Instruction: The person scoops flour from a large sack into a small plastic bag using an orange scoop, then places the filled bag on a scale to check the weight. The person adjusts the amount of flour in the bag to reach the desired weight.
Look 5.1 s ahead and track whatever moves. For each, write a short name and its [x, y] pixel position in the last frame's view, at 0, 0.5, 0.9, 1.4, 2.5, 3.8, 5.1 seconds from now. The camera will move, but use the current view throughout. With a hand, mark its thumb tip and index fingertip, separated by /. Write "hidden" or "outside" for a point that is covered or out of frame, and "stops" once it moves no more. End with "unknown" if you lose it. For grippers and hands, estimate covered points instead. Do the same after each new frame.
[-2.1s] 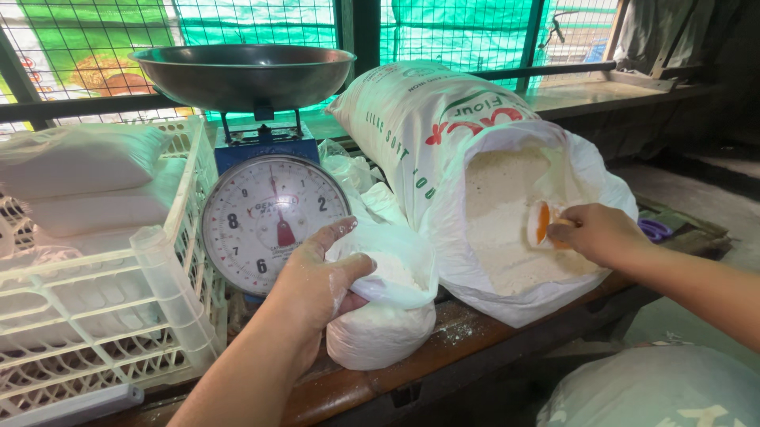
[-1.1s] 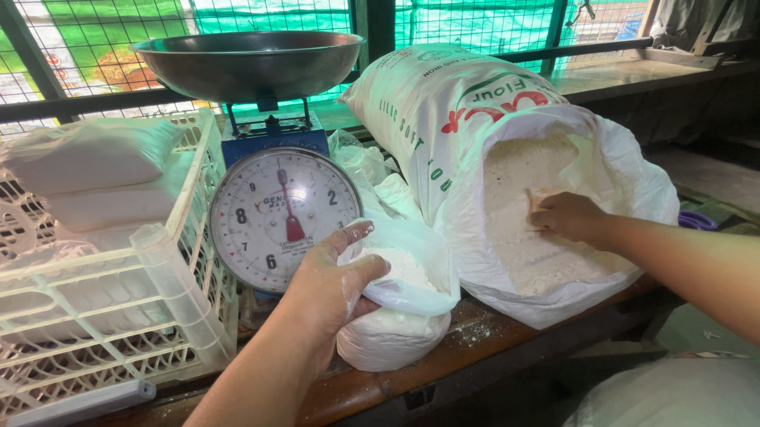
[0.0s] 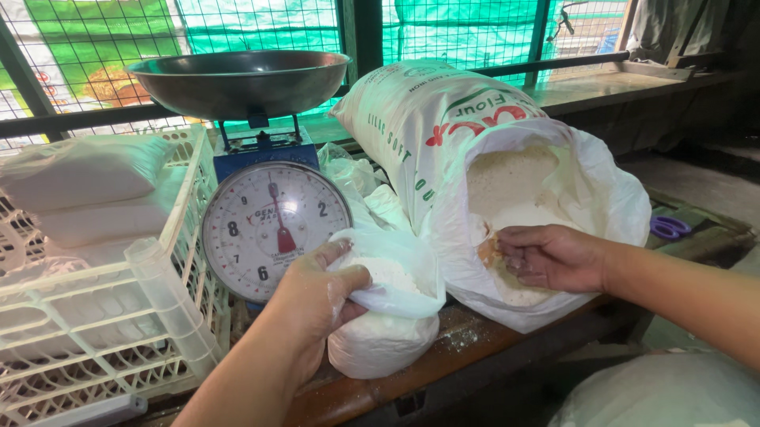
orange scoop cup: [490, 253] [503, 235] [522, 202] [420, 240] [376, 207] [540, 219] hidden
left hand: [371, 269]/[355, 243] [372, 256]/[354, 227] [372, 253]/[368, 227] [375, 252]/[349, 224] [350, 232]/[340, 198] [358, 221]/[345, 202] [350, 219]/[344, 208]
right hand: [506, 234]/[509, 242] [549, 216]/[548, 225] [591, 176]/[599, 197] [468, 211]/[471, 225] [417, 261]/[416, 249] [547, 203]/[543, 217] [482, 213]/[491, 228]

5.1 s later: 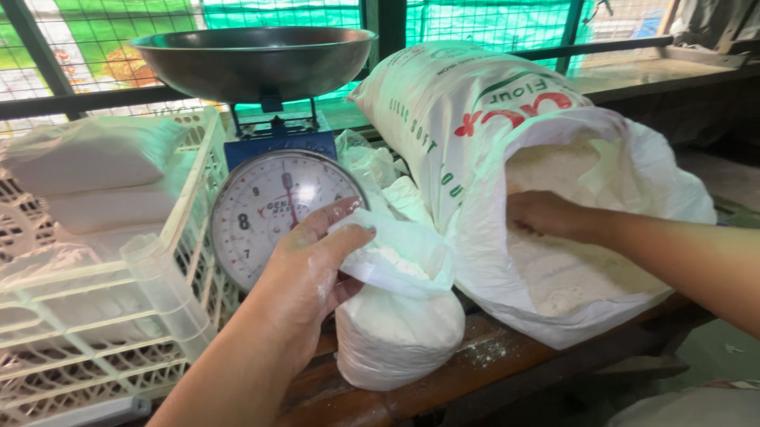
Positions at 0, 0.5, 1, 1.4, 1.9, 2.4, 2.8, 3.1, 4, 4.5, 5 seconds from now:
orange scoop cup: hidden [521, 223] [552, 216] [561, 245] [520, 274] [524, 264] [531, 233] [560, 212] [417, 216] [427, 219] [390, 191]
left hand: [368, 220]/[361, 205] [367, 214]/[364, 200] [374, 225]/[370, 202] [376, 228]/[375, 206] [378, 232]/[371, 214] [378, 240]/[361, 210] [375, 232]/[353, 191] [380, 216]/[371, 175] [367, 185]/[364, 147] [375, 189]/[376, 157] [362, 202]/[356, 159]
right hand: [509, 210]/[519, 227] [534, 253]/[530, 243] [590, 259]/[586, 247] [578, 268]/[578, 255] [525, 269]/[549, 279] [535, 244]/[539, 251] [583, 213]/[594, 226] [622, 192]/[635, 210] [465, 179]/[475, 201] [437, 236]/[446, 247] [438, 256]/[444, 242]

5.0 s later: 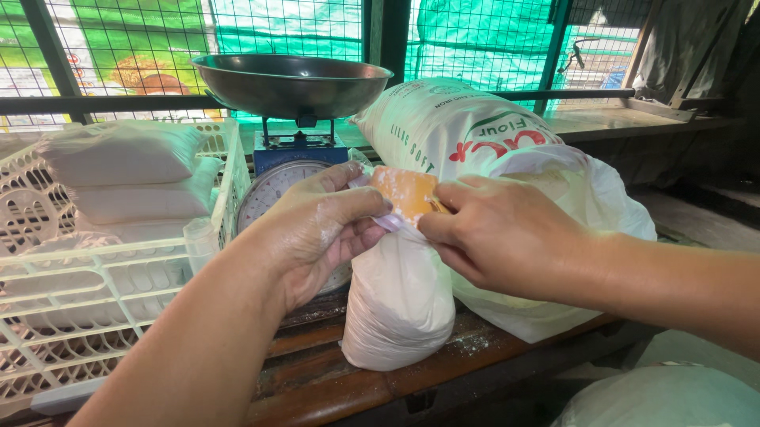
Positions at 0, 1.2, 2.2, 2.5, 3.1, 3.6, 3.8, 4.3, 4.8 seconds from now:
orange scoop cup: [404, 195] [549, 247] [494, 260] [487, 260] [485, 255] [506, 243] [523, 234] [507, 179] [422, 202]
small plastic bag of flour: [399, 294] [402, 283] [403, 281] [401, 282] [400, 284] [405, 279] [405, 277] [406, 276] [403, 283]
left hand: [384, 200]/[374, 171] [381, 193]/[370, 171] [379, 189]/[372, 177] [380, 196]/[372, 180] [382, 201]/[365, 179] [384, 196]/[366, 172] [391, 185]/[376, 165] [397, 184]/[398, 178] [390, 180]/[394, 171]
right hand: [439, 246]/[444, 235] [570, 249]/[577, 259] [499, 274]/[511, 282] [486, 274]/[495, 283] [496, 254]/[493, 262] [538, 234]/[541, 243] [564, 222]/[570, 236] [580, 149]/[590, 177] [441, 211]/[440, 223]

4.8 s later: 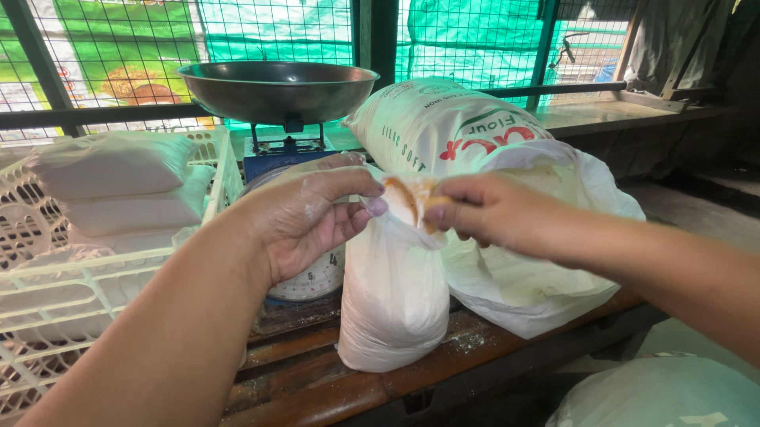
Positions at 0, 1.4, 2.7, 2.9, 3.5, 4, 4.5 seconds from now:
orange scoop cup: [412, 205] [460, 143] [536, 277] [513, 286] [506, 280] [525, 209] [444, 182]
left hand: [377, 185]/[382, 174] [374, 182]/[368, 157] [406, 184]/[401, 160] [404, 188]/[400, 162] [409, 180]/[410, 164] [419, 202]/[409, 172] [399, 192]/[386, 168]
right hand: [431, 213]/[431, 225] [514, 147]/[510, 165] [551, 290]/[569, 293] [536, 294]/[555, 303] [524, 266]/[547, 277] [576, 192]/[590, 214] [471, 218]/[478, 215]

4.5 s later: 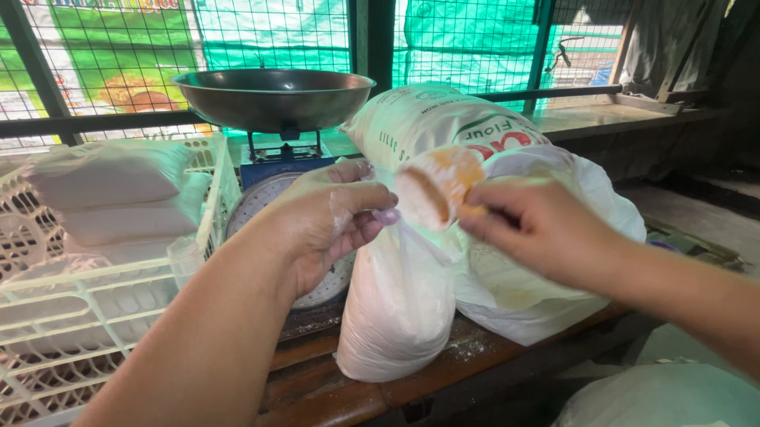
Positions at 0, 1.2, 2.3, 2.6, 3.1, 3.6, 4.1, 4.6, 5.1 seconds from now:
orange scoop cup: hidden [526, 218] [497, 239] [476, 255] [478, 253] [517, 222] outside hidden outside
small plastic bag of flour: [397, 295] [395, 286] [397, 282] [398, 280] [398, 284] [399, 287] [399, 280] stops
left hand: [391, 198]/[379, 173] [402, 196]/[390, 167] [400, 195]/[402, 192] [402, 192]/[405, 191] [400, 211]/[389, 185] [402, 194]/[395, 180] [404, 200]/[382, 175] [389, 194]/[390, 178] [396, 190]/[398, 176]
right hand: [463, 223]/[470, 221] [567, 207]/[568, 231] [509, 254]/[514, 248] [480, 267]/[484, 271] [495, 256]/[490, 268] [555, 225]/[547, 239] [500, 199]/[492, 213] [454, 247]/[452, 231] [465, 205]/[472, 199]

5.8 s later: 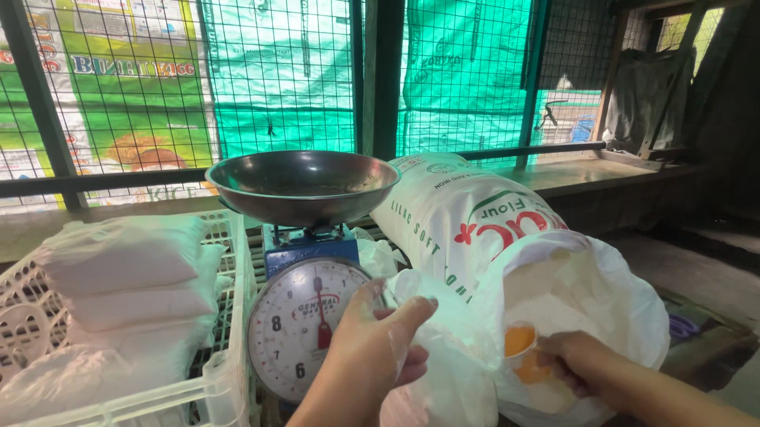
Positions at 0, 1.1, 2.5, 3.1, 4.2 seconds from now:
orange scoop cup: [524, 353] [495, 359] stops
small plastic bag of flour: [442, 368] [410, 338] [390, 364] [380, 357] [391, 356]
left hand: [428, 306]/[386, 293] [338, 273]/[351, 288] [318, 336]/[325, 321] [290, 324]/[298, 308] [341, 326]/[324, 327]
right hand: [545, 343]/[547, 366] [448, 307]/[469, 309] [454, 313]/[442, 299] [463, 302]/[450, 289] [487, 275]/[475, 267]

